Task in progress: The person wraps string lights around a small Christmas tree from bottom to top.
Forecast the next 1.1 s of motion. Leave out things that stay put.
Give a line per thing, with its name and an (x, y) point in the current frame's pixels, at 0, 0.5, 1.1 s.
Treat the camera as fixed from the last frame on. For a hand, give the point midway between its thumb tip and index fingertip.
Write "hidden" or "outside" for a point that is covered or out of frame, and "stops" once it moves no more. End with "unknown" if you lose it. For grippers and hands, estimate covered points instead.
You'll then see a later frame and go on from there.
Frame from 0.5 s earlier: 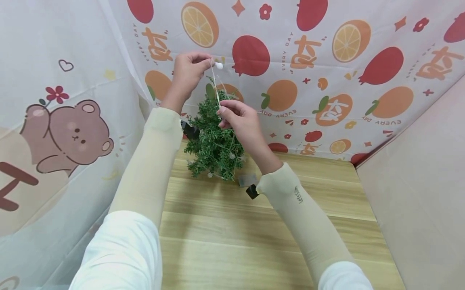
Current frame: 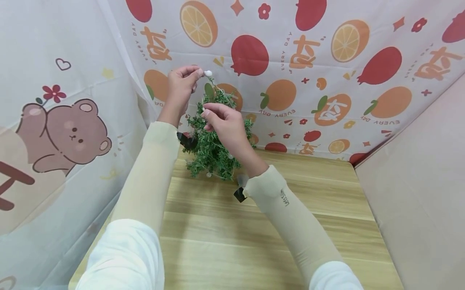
white globe string lights: (204, 103) (200, 118) (215, 122)
left hand: (190, 69) (188, 86) (189, 98)
right hand: (190, 108) (186, 122) (208, 132)

